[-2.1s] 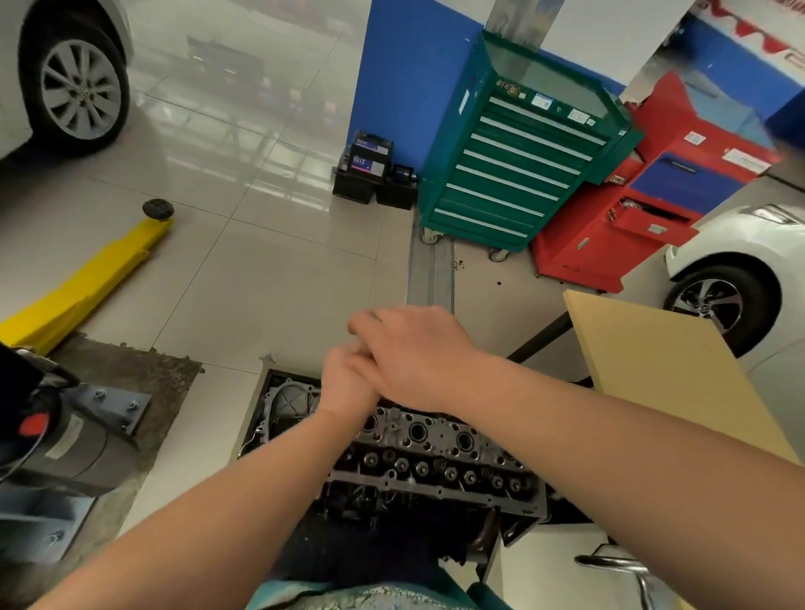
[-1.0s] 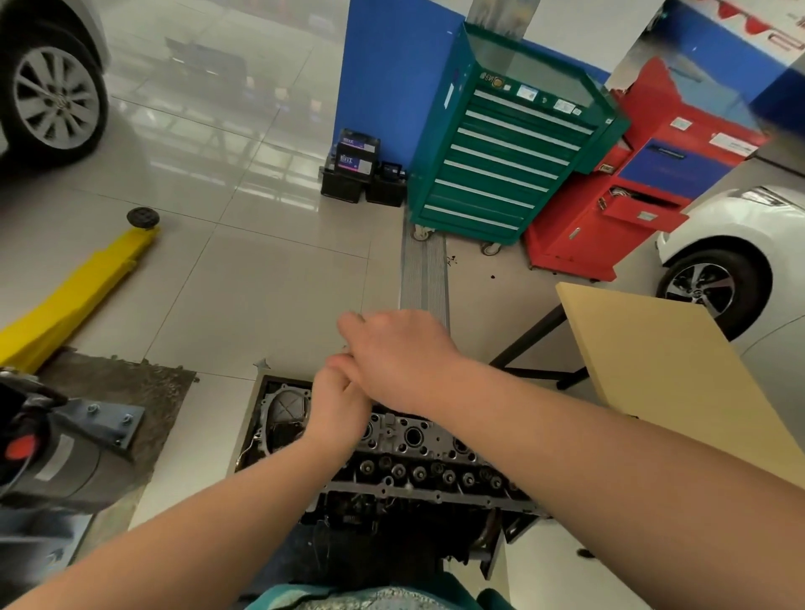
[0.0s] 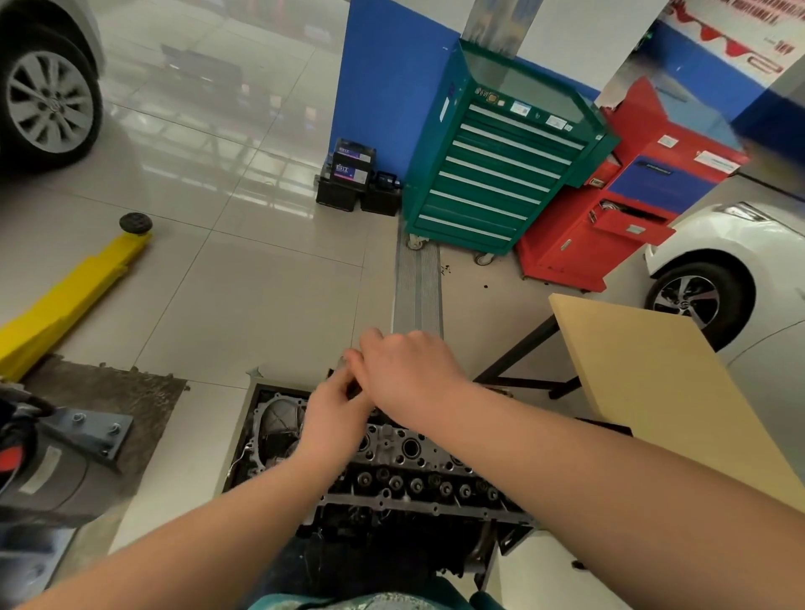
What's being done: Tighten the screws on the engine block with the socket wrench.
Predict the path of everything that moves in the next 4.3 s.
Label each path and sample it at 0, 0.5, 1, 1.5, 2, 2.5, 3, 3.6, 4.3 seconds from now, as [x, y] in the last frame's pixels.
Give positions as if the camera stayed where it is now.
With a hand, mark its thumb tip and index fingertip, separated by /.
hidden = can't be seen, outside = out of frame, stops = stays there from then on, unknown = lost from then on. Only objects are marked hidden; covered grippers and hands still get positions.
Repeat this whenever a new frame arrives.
long chrome socket wrench: [353, 381] [359, 367] [360, 362] [362, 357] [359, 366] [357, 375] [363, 367] [369, 366] [358, 356]
left hand: [371, 386]/[374, 389] [372, 381]/[372, 383] [376, 393]/[362, 390] [376, 374]/[374, 385] [365, 374]/[379, 374] [371, 389]/[364, 393] [375, 412]/[362, 405] [375, 391]/[372, 395] [378, 390]/[362, 391]
right hand: [349, 348]/[376, 350] [358, 367]/[365, 357] [369, 377]/[353, 358] [357, 358]/[372, 347] [356, 370]/[349, 354] [364, 377]/[364, 364] [350, 378]/[365, 361] [355, 366]/[360, 348] [352, 372]/[373, 352]

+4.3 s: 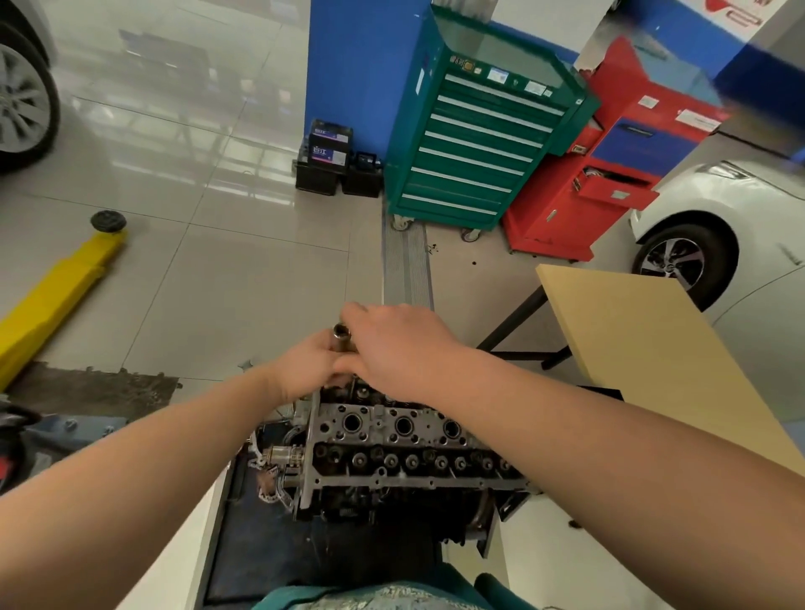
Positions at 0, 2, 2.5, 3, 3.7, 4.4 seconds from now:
long chrome socket wrench: [341, 338] hidden [348, 355] [451, 323] [572, 384] [562, 381]
right hand: [334, 354]/[355, 332] [335, 340]/[338, 329] [351, 358]/[338, 334] [444, 319]/[442, 309] [575, 377]/[574, 372] [578, 393]/[588, 369]

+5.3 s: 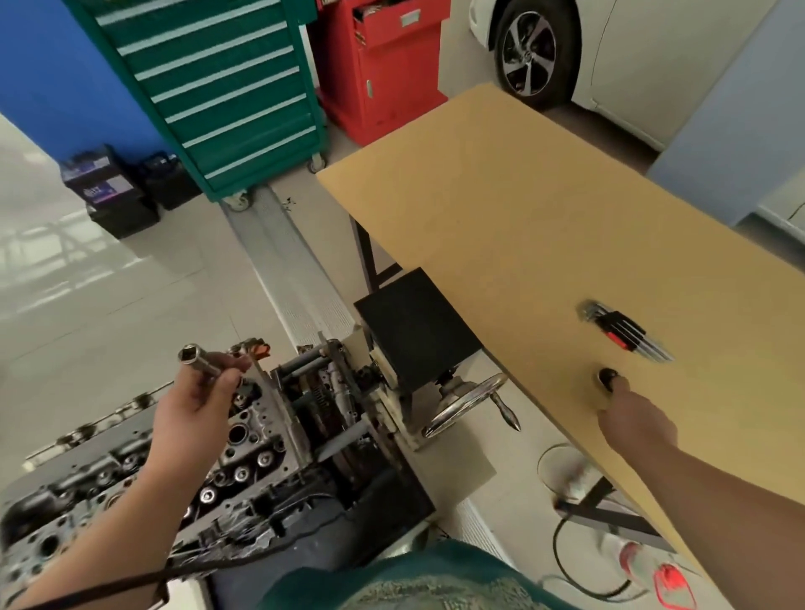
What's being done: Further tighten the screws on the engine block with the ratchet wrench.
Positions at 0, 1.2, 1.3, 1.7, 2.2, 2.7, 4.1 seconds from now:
long chrome socket wrench: [209, 366] [199, 373] [193, 373] [198, 376] [194, 383] [206, 378] [194, 387]
ratchet wrench with black and red handle: [629, 409] [162, 359] [145, 360] [125, 352] [153, 368] [174, 347] [96, 317]
left hand: [229, 370]/[237, 364] [234, 373]/[228, 366] [232, 375]/[226, 366] [237, 373]/[235, 368] [230, 378]/[225, 381] [238, 376]/[231, 379] [232, 380]/[236, 376]
right hand: [613, 409]/[619, 381] [152, 336]/[195, 369] [147, 330]/[185, 357] [141, 354]/[194, 356] [145, 355]/[196, 371] [196, 344]/[177, 343] [127, 385]/[183, 341]

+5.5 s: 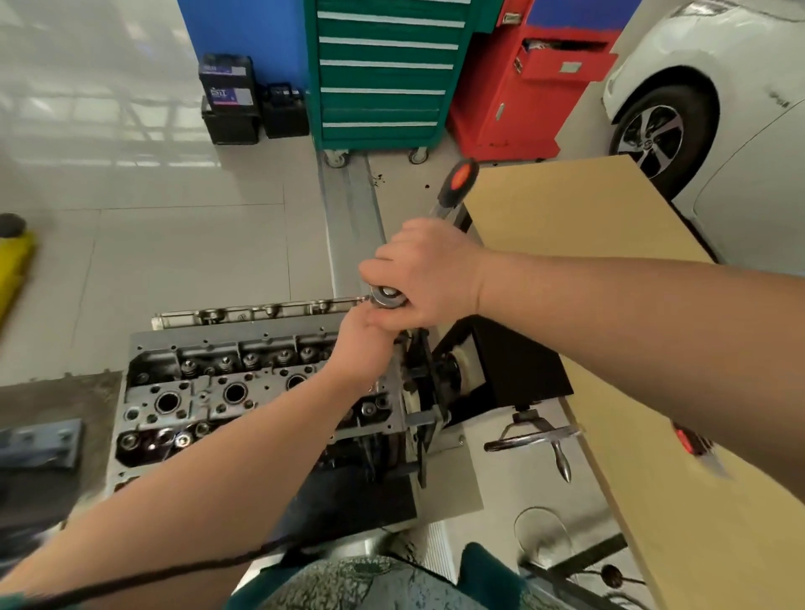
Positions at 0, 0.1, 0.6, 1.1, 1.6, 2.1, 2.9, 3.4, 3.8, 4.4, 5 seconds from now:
long chrome socket wrench: hidden hidden [380, 325] [390, 271] [329, 305] [318, 327] [322, 341] hidden hidden hidden [269, 331]
ratchet wrench with black and red handle: [428, 233] [444, 239] [455, 247] [467, 160] [405, 228] [383, 247] [366, 240] [406, 279] [381, 264] [369, 245] [346, 203]
left hand: [394, 308]/[414, 315] [395, 314]/[423, 323] [391, 334]/[400, 331] [398, 291]/[402, 282] [334, 329]/[345, 322] [325, 340]/[331, 334] [329, 349]/[335, 341] [324, 338]/[333, 347] [332, 330]/[349, 332] [318, 326]/[337, 323] [305, 280]/[302, 287]
right hand: [361, 309]/[387, 281] [365, 303]/[397, 278] [357, 299]/[402, 285] [374, 211]/[422, 199] [300, 277]/[352, 263] [285, 310]/[337, 288] [287, 320]/[335, 293] [269, 306]/[324, 287] [280, 309]/[327, 295] [274, 303]/[319, 295] [233, 262]/[284, 238]

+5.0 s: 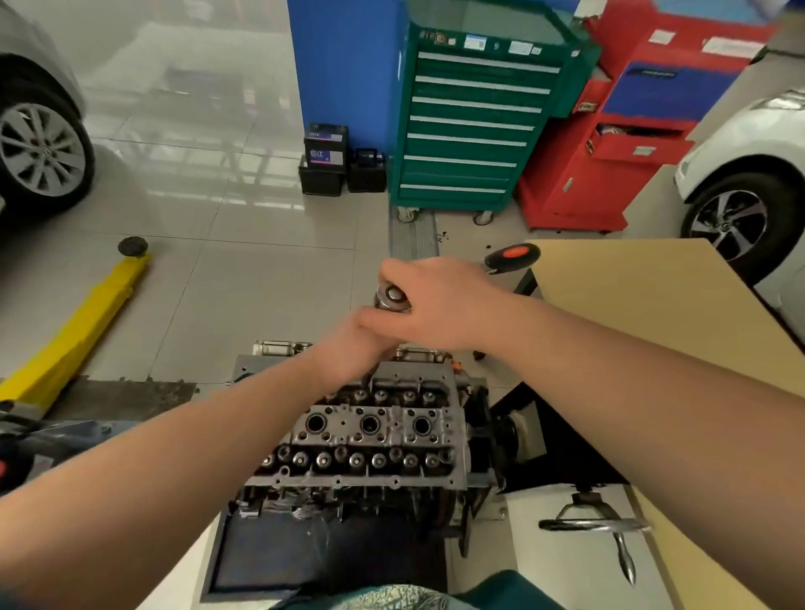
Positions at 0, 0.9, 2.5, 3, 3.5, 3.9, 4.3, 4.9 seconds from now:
ratchet wrench with black and red handle: [458, 275] [399, 306] [424, 376] [382, 294] [399, 308] [436, 379] [436, 346] [414, 310]
left hand: [406, 332]/[402, 338] [366, 378]/[391, 371] unknown
right hand: [362, 314]/[399, 297] [338, 382]/[350, 353] [324, 346]/[362, 332] [329, 374]/[324, 334] [334, 382]/[327, 317] [392, 372]/[387, 362] [394, 347]/[389, 340] [386, 325]/[381, 323]

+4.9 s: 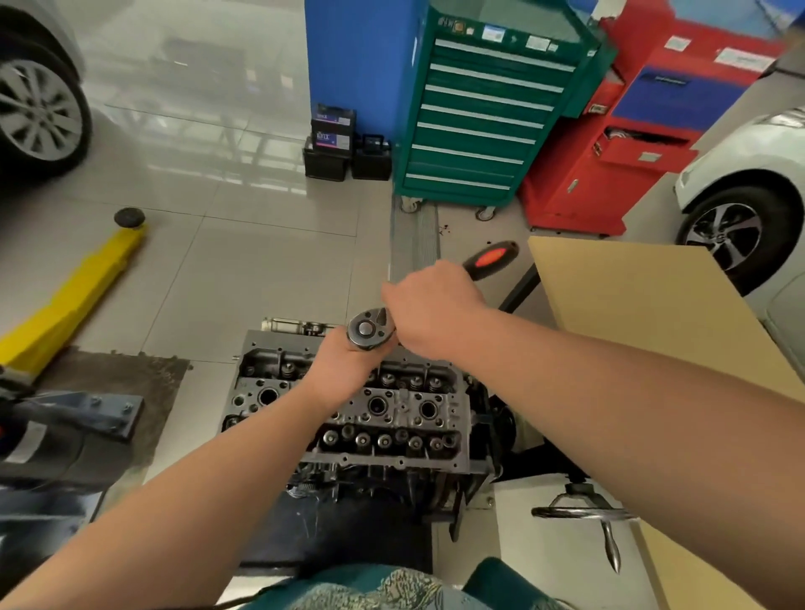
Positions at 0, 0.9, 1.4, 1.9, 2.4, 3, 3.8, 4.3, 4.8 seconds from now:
ratchet wrench with black and red handle: [434, 293] [433, 300] [443, 308] [414, 278] [389, 295] [369, 299] [386, 342] [355, 279] [359, 294]
left hand: [397, 333]/[388, 345] [370, 340]/[377, 318] [373, 348]/[379, 357] [329, 310]/[331, 316] [312, 329]/[312, 329] [308, 351]/[314, 357] [316, 352]/[314, 356] [332, 342]/[344, 338] [313, 365]/[319, 358]
right hand: [404, 306]/[400, 304] [333, 316]/[353, 309] [338, 331]/[367, 320] [299, 275]/[323, 263] [282, 300]/[299, 283] [286, 342]/[289, 323] [257, 337]/[318, 318] [277, 341]/[310, 303] [255, 332]/[310, 310]

